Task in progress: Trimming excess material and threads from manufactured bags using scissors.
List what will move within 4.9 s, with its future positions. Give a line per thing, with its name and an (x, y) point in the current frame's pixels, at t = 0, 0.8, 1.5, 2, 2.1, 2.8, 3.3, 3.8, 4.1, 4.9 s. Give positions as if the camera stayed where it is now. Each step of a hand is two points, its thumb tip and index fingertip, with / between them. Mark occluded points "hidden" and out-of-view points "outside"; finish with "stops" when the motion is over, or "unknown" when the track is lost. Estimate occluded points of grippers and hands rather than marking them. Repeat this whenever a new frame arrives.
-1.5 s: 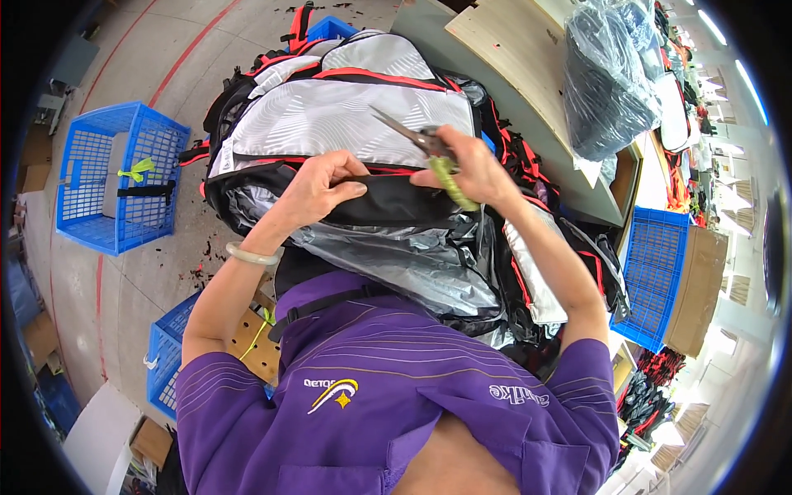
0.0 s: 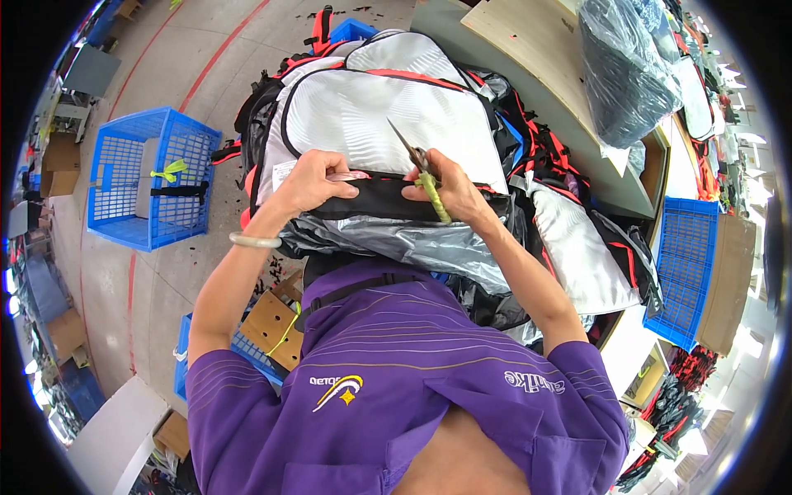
scissors with yellow-green wrapped handles: (423, 170) (422, 174) (414, 173) (401, 178) (400, 177) (499, 183) (693, 200) (640, 438) (632, 316) (482, 108)
white and black bag with red trim: (381, 161) (379, 162) (379, 158) (378, 160) (378, 161) (376, 165) (513, 130) (619, 304) (591, 287) (591, 287)
white and black bag with red trim: hidden hidden hidden hidden hidden hidden hidden (426, 104) (426, 104) (396, 104)
left hand: (354, 197)/(341, 187) (349, 186)/(330, 187) (350, 190)/(333, 188) (350, 195)/(319, 160) (349, 196)/(319, 160) (336, 237)/(325, 164) (357, 48)/(363, 25) (577, 263)/(605, 256) (427, 164)/(427, 129) (386, 151)/(381, 157)
right hand: (403, 195)/(418, 174) (422, 203)/(438, 168) (414, 203)/(433, 176) (405, 211)/(418, 174) (404, 211)/(418, 175) (479, 183)/(488, 184) (685, 154)/(687, 163) (643, 425)/(638, 436) (641, 298)/(640, 301) (474, 100)/(489, 112)

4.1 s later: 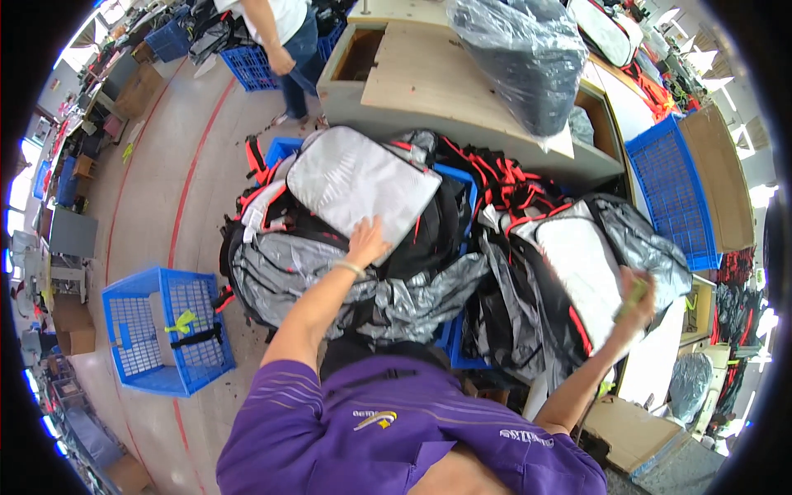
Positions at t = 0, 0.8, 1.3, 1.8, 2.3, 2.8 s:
scissors with yellow-green wrapped handles: (634, 297) (413, 177) (372, 117) (513, 291) (596, 347) (486, 289)
white and black bag with red trim: (363, 194) (340, 207) (225, 216) (354, 329) (330, 371) (361, 315)
left hand: (390, 248)/(377, 216) (353, 249)/(351, 257) (212, 257)/(219, 267) (329, 273)/(349, 249) (354, 313)/(409, 282) (326, 274)/(321, 271)
right hand: (634, 276)/(636, 277) (403, 173)/(420, 177) (309, 177)/(341, 127) (441, 319)/(483, 290) (549, 354)/(586, 332) (467, 288)/(480, 275)

